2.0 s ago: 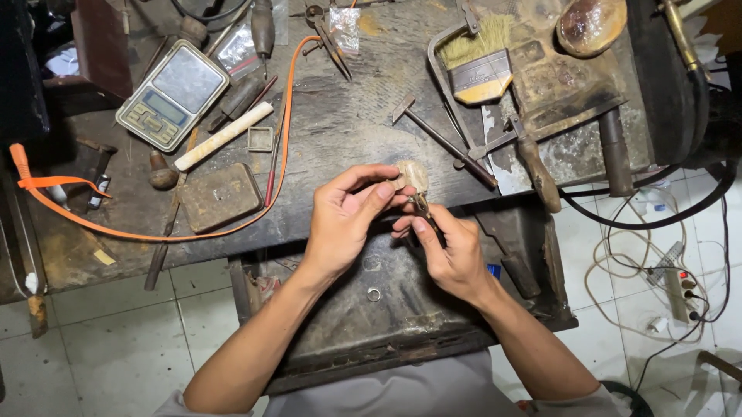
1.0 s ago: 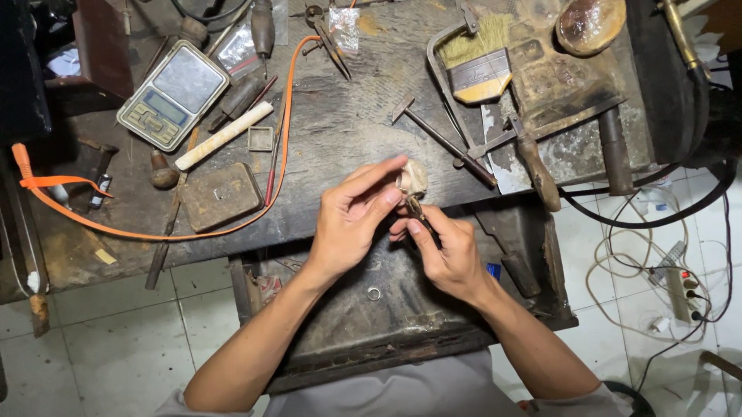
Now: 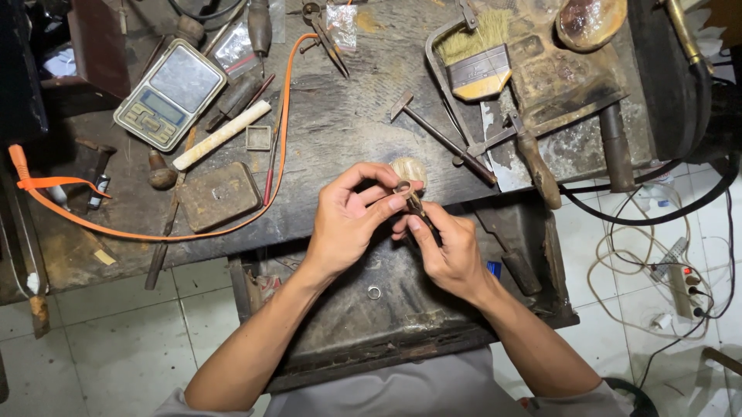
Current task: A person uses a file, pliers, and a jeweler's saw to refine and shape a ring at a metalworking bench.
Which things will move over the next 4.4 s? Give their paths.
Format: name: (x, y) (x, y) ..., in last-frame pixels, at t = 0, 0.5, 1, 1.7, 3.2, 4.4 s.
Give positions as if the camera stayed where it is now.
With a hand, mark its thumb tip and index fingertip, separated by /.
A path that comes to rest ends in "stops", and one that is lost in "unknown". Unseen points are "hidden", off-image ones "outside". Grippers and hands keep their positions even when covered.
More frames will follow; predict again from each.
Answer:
wide metal ring: (403, 189) (403, 197) (407, 209) (410, 213) (408, 193) (414, 198)
black-handled pliers: (423, 217) (426, 223) (427, 234) (428, 236) (425, 217) (432, 224)
left hand: (408, 199)/(399, 185) (426, 221)/(419, 178) (432, 224)/(435, 205) (439, 224)/(435, 210) (412, 206)/(407, 188) (422, 217)/(417, 179)
right hand: (413, 215)/(398, 212) (414, 217)/(406, 222) (419, 227)/(418, 243) (423, 224)/(414, 233) (417, 218)/(402, 220) (418, 224)/(420, 237)

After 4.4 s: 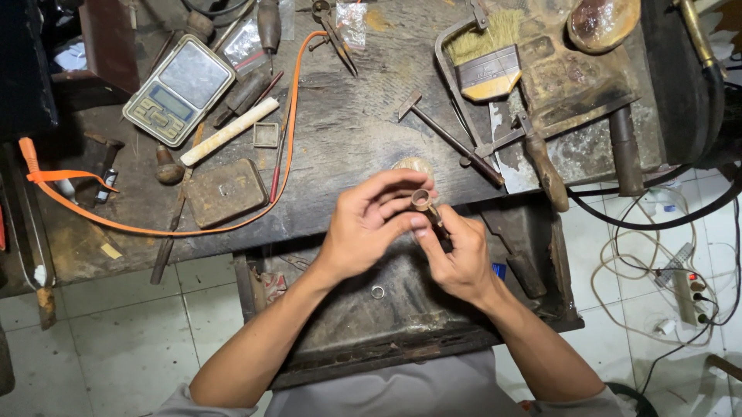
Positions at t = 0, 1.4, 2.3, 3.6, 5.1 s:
wide metal ring: (421, 198) (388, 169) (389, 172) stops
black-handled pliers: (438, 225) (400, 245) (392, 248) (393, 248) (406, 244)
left hand: (429, 217)/(424, 179) (394, 180)/(389, 151) (394, 179)/(389, 141) (398, 185)/(394, 151) (401, 191)/(392, 154)
right hand: (424, 224)/(426, 237) (400, 251)/(396, 237) (393, 251)/(386, 242) (399, 237)/(398, 234) (426, 255)/(422, 240)

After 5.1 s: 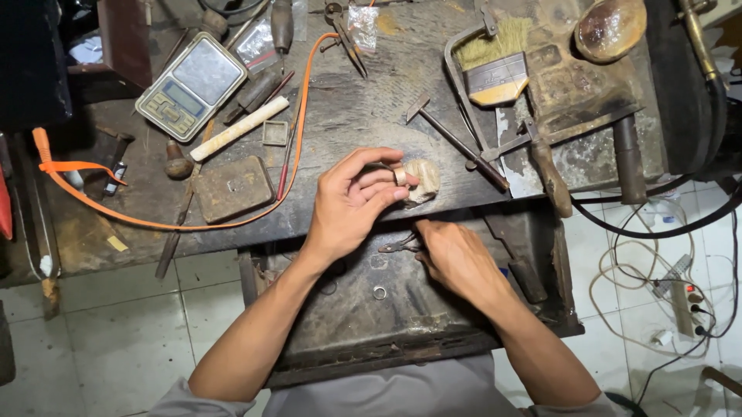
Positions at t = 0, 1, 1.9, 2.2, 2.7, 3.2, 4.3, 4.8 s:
wide metal ring: (399, 176) (412, 181) (420, 194) (419, 197) (422, 196) (412, 193) (373, 188) (373, 188)
black-handled pliers: (409, 244) (427, 225) (431, 214) (429, 214) (433, 215) (432, 249) (431, 273) (431, 273)
jeweler's saw: (506, 123) (506, 123) (506, 123) (506, 123) (506, 123) (506, 123) (503, 122) (513, 109)
white wax candle: (240, 127) (240, 127) (240, 127) (240, 127) (240, 127) (240, 127) (246, 122) (257, 131)
left hand: (407, 190)/(400, 154) (408, 190)/(407, 168) (420, 202)/(415, 201) (415, 198)/(415, 207) (423, 205)/(415, 201) (418, 202)/(407, 178) (232, 138)/(225, 117) (257, 149)/(254, 129)
right hand: (428, 256)/(425, 241) (421, 230)/(400, 222) (435, 217)/(418, 236) (433, 217)/(419, 238) (432, 213)/(420, 230) (442, 261)/(426, 244) (542, 156)/(552, 137) (541, 167)/(553, 144)

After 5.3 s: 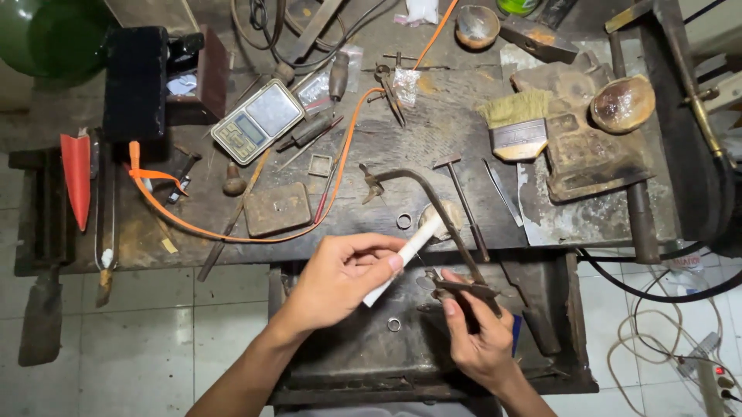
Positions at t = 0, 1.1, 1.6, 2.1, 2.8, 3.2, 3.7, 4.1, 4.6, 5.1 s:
wide metal ring: (405, 221) (438, 193) (452, 198) stops
jeweler's saw: (438, 237) (521, 216) (474, 211) (465, 208) (464, 213) (465, 205) (465, 203) (467, 214) (472, 232) (461, 194)
white wax candle: (403, 257) (293, 161) stops
left hand: (401, 262)/(409, 248) (437, 199)/(444, 185) (446, 200)/(454, 197) (442, 197)/(426, 186) stops
right hand: (450, 302)/(450, 278) (492, 304)/(526, 261) (483, 283)/(477, 270) (471, 278)/(471, 258) (472, 286)/(475, 261) (473, 283)/(477, 259) (471, 281)/(474, 254) (474, 290)/(477, 262) (481, 305)/(482, 278) (473, 276)/(473, 249)

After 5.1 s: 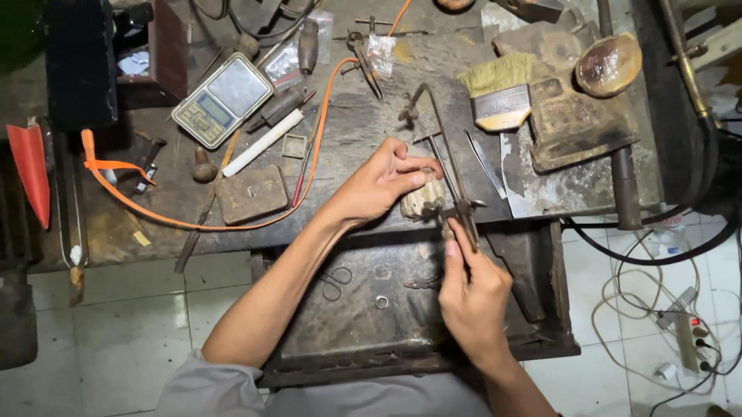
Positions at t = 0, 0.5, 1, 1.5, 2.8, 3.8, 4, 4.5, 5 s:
jeweler's saw: (439, 173) (450, 208) (440, 176) (451, 211) (448, 198) (446, 199) (438, 181) (450, 210) (440, 184)
right hand: (455, 255)/(454, 228) (460, 276)/(462, 249) (453, 253)/(456, 227) (457, 279)/(461, 252) (456, 270)/(456, 244) (457, 271)/(459, 245) (455, 261)/(454, 241) (458, 279)/(460, 252) (457, 265)/(456, 238)

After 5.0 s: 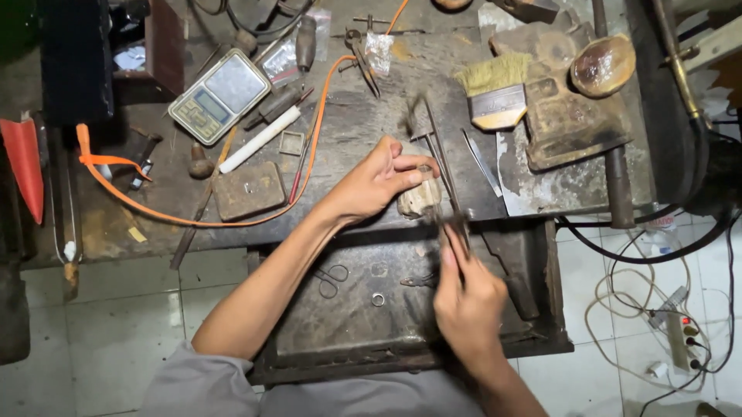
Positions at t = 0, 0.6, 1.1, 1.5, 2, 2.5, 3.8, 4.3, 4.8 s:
jeweler's saw: (435, 181) (446, 210) (432, 177) (439, 193) (441, 202) (434, 184) (436, 183) (447, 211) (441, 195)
right hand: (451, 261)/(451, 234) (457, 280)/(458, 255) (449, 254)/(448, 230) (449, 265)/(451, 240) (453, 271)/(454, 247) (448, 258)/(448, 233) (448, 262)/(451, 235) (455, 281)/(457, 254) (449, 272)/(452, 247)

